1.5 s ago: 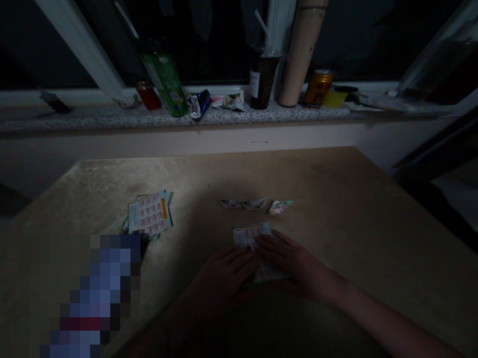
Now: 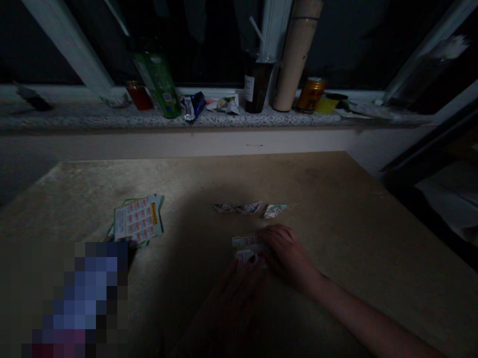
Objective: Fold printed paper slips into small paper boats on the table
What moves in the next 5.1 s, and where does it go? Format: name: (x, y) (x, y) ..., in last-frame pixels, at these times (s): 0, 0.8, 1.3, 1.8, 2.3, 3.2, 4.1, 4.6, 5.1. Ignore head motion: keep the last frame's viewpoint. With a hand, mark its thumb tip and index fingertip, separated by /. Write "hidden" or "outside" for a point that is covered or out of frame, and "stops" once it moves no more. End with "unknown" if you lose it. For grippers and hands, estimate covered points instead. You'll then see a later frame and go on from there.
printed paper slip: (252, 252) (249, 255) (250, 253) (252, 253) (252, 253) (252, 251) (252, 253) (253, 254) (259, 262)
left hand: (250, 305)/(266, 274) (257, 315)/(262, 266) (259, 314)/(261, 263) (260, 312)/(260, 261) (261, 314)/(260, 262) (271, 315)/(259, 262) (271, 329)/(263, 270) (270, 324)/(263, 271) (248, 305)/(256, 268)
right hand: (263, 252)/(255, 238) (263, 254)/(254, 240) (267, 253)/(254, 238) (271, 248)/(258, 236) (271, 248)/(258, 236) (274, 307)/(258, 272) (273, 301)/(258, 269) (277, 304)/(260, 273) (275, 324)/(264, 294)

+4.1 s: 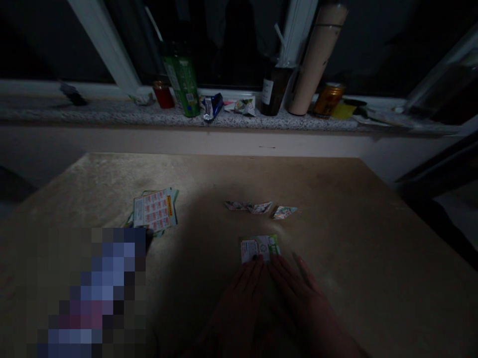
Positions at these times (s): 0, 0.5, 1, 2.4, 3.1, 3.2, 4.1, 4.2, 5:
printed paper slip: (260, 251) (261, 252) (267, 259) (254, 256) stops
left hand: (277, 325)/(271, 267) (275, 321)/(270, 269) (254, 300)/(263, 265) (250, 283)/(251, 242) (255, 296)/(251, 244) (256, 299)/(250, 244) (253, 292)/(250, 246) (260, 302)/(262, 246) (261, 301)/(258, 243)
right hand: (279, 300)/(266, 267) (282, 302)/(268, 270) (280, 322)/(272, 290) (261, 324)/(243, 278) (261, 328)/(243, 284) (261, 328)/(243, 284) (259, 316)/(240, 280) (259, 318)/(239, 283) (259, 315)/(239, 286)

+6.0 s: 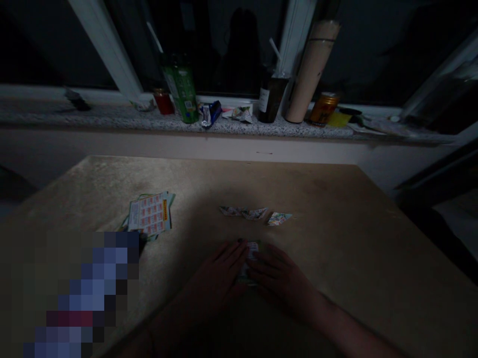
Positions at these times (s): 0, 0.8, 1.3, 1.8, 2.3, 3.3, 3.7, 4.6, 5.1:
printed paper slip: (247, 264) (243, 254) (245, 254) stops
left hand: (246, 285)/(252, 254) (241, 317)/(243, 259) (241, 315)/(240, 259) (240, 308)/(239, 256) (254, 314)/(248, 258) (249, 308)/(250, 256) unknown
right hand: (256, 287)/(246, 276) (257, 260)/(250, 247) (253, 248)/(248, 237) (251, 246)/(251, 244) (251, 244)/(251, 244) (252, 242)/(252, 242) (252, 243)/(254, 243) (252, 243)/(252, 239) (257, 295)/(247, 264)

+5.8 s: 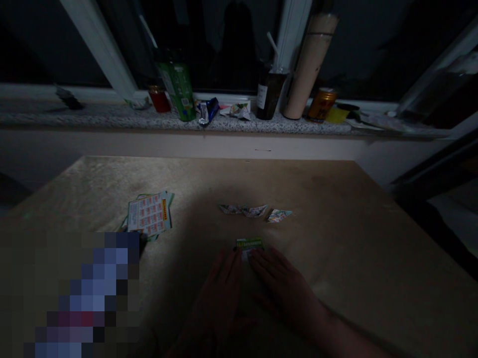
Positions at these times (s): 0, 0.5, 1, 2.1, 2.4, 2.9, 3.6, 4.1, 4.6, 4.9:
left hand: (253, 314)/(246, 263) (257, 318)/(250, 266) (257, 326)/(250, 263) (254, 322)/(244, 263) (253, 326)/(242, 263) (257, 319)/(246, 263) (260, 331)/(247, 264) (253, 288)/(247, 251) (241, 260)/(245, 241) (241, 260)/(245, 242)
right hand: (257, 291)/(248, 261) (256, 288)/(246, 261) (262, 280)/(254, 261) (266, 272)/(259, 259) (264, 270)/(258, 258) (257, 285)/(247, 261) (265, 270)/(259, 258) (265, 269)/(257, 261) stops

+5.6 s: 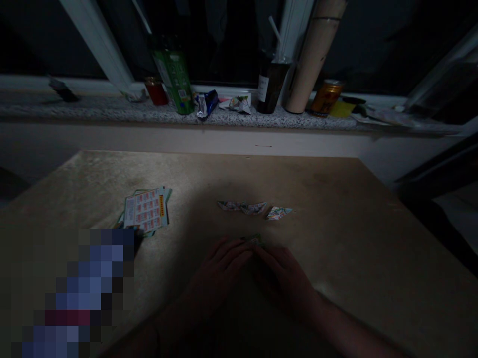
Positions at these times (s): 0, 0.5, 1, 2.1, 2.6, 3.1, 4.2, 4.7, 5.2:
left hand: (239, 264)/(253, 253) (241, 267)/(253, 253) (243, 279)/(249, 250) (245, 302)/(251, 256) (245, 305)/(251, 259) (244, 306)/(251, 257) (245, 306)/(252, 258) (247, 307)/(251, 258) (247, 310)/(251, 261)
right hand: (261, 271)/(252, 246) (262, 270)/(254, 251) (264, 268)/(258, 250) (265, 268)/(254, 256) (263, 264)/(254, 257) (254, 243)/(259, 244) (252, 235)/(256, 236) (257, 236)/(256, 237) (257, 237)/(254, 236)

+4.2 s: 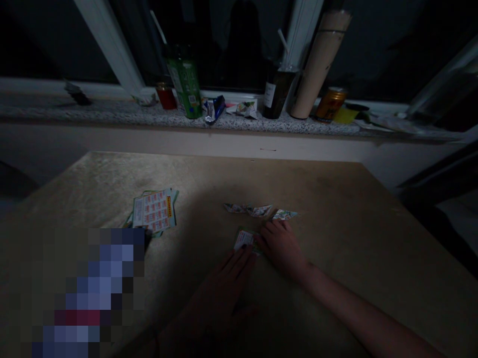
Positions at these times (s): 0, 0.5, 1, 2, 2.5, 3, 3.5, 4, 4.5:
left hand: (252, 307)/(258, 260) (254, 308)/(258, 259) (254, 311)/(257, 262) (262, 319)/(260, 258) (260, 320)/(255, 262) (261, 329)/(256, 262) (262, 316)/(258, 263) (261, 316)/(259, 262) (259, 313)/(259, 261)
right hand: (257, 236)/(262, 238) (262, 238)/(261, 238) (262, 238)/(260, 238) (264, 280)/(257, 255) (263, 281)/(257, 256) (263, 278)/(256, 257) (265, 276)/(255, 256) (266, 271)/(260, 255) (270, 267)/(264, 253)

